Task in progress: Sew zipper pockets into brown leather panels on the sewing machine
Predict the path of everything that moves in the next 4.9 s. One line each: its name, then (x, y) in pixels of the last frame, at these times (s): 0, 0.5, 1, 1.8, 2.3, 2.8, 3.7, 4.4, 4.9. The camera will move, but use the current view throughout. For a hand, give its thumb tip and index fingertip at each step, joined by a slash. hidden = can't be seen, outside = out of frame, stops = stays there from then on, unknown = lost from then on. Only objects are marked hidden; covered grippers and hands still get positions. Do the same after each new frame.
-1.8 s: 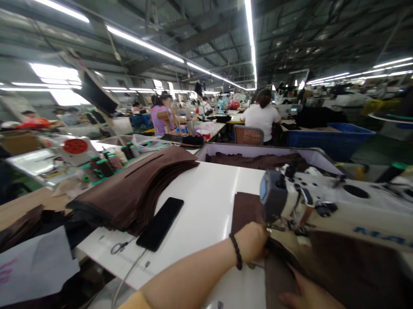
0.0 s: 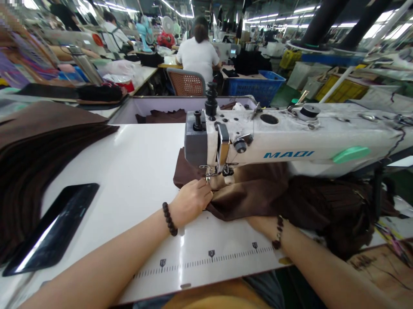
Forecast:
left hand: (212, 195)/(208, 200) (217, 225)/(208, 202) (211, 208)/(207, 188) (213, 203)/(207, 185) (213, 202)/(206, 183) (214, 201)/(207, 185) (214, 199)/(207, 183) (214, 200)/(208, 182) (213, 195)/(207, 182)

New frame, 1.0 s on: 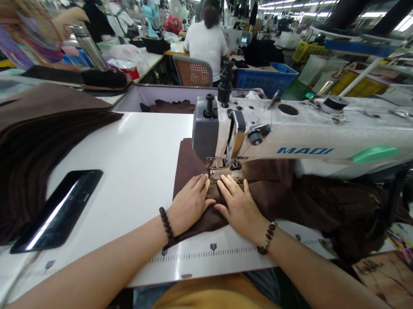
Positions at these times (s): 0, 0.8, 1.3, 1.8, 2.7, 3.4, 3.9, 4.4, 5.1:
brown leather panel with zipper: (248, 189) (249, 190) (249, 188) (244, 188) (247, 184) (247, 184) (248, 182) (248, 182) (244, 229)
left hand: (214, 202)/(211, 181) (216, 196)/(211, 178) (216, 196)/(210, 176) (217, 194)/(211, 178) (217, 193)/(211, 176) (218, 193)/(212, 175) (217, 189)/(211, 175) (217, 187)/(209, 177) (200, 183)/(204, 178)

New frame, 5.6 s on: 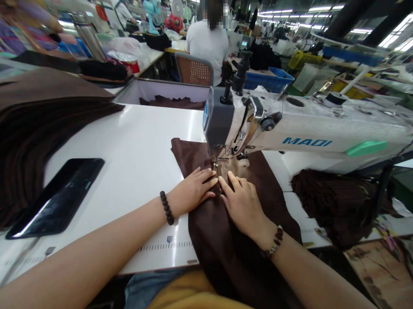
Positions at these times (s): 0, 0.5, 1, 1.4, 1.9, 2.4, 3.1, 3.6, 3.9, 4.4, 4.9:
brown leather panel with zipper: (236, 225) (228, 221) (229, 221) (234, 228) (243, 236) (261, 226) (254, 210) (236, 229) (229, 250) (230, 243) (227, 233)
left hand: (214, 193)/(218, 180) (212, 194)/(217, 182) (212, 192)/(218, 181) (201, 271)/(224, 242) (213, 281)/(238, 266) (231, 250)/(232, 235) (232, 265)/(226, 274) (195, 270)/(185, 282) (216, 245)/(220, 217) (220, 266)/(222, 222) (222, 227)/(220, 193)
right hand: (223, 195)/(219, 178) (223, 194)/(220, 178) (223, 192)/(221, 177) (244, 206)/(236, 191) outside/(242, 250) (263, 270)/(248, 241) (267, 268)/(252, 237) outside/(226, 254) outside/(228, 266) (227, 215)/(228, 190) (228, 216)/(223, 195)

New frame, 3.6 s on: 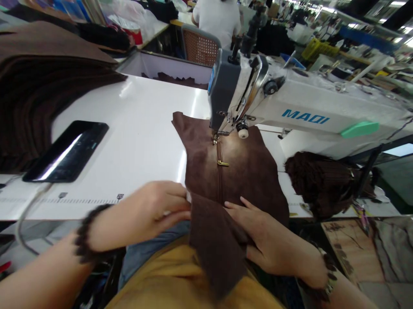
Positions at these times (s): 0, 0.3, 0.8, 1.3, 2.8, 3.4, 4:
brown leather panel with zipper: (229, 189) (221, 205) (222, 205) (220, 199) (212, 186) (215, 183) (217, 182)
left hand: (191, 211)/(182, 222) (210, 199)/(216, 179) (212, 223)/(216, 189) (216, 194)/(217, 165) (214, 176)/(218, 155) (212, 177)/(211, 159) (211, 194)/(216, 173)
right hand: (232, 250)/(218, 210) (232, 282)/(219, 220) (222, 183)/(225, 163) (222, 185)/(219, 167) (216, 160)/(217, 148) (219, 168)/(221, 149) (220, 175)/(219, 157)

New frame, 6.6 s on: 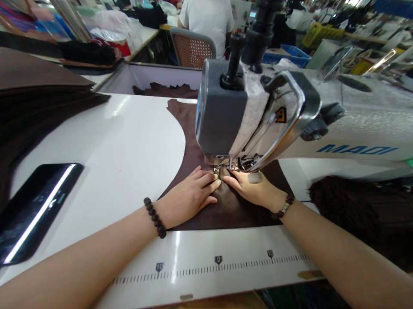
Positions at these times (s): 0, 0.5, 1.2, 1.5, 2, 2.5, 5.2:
brown leather panel with zipper: (218, 170) (217, 166) (217, 163) (217, 163) (230, 182) (252, 215) (262, 209)
left hand: (218, 199)/(224, 185) (218, 194)/(222, 181) (218, 194)/(221, 181) (219, 193)/(223, 179) (206, 185)/(215, 177) (213, 196)/(213, 176) (224, 202)/(214, 173)
right hand: (225, 178)/(223, 177) (226, 173)/(221, 172) (226, 169)/(225, 168) (227, 170)/(224, 169) (227, 184)/(229, 175) (228, 200)/(227, 178) unknown

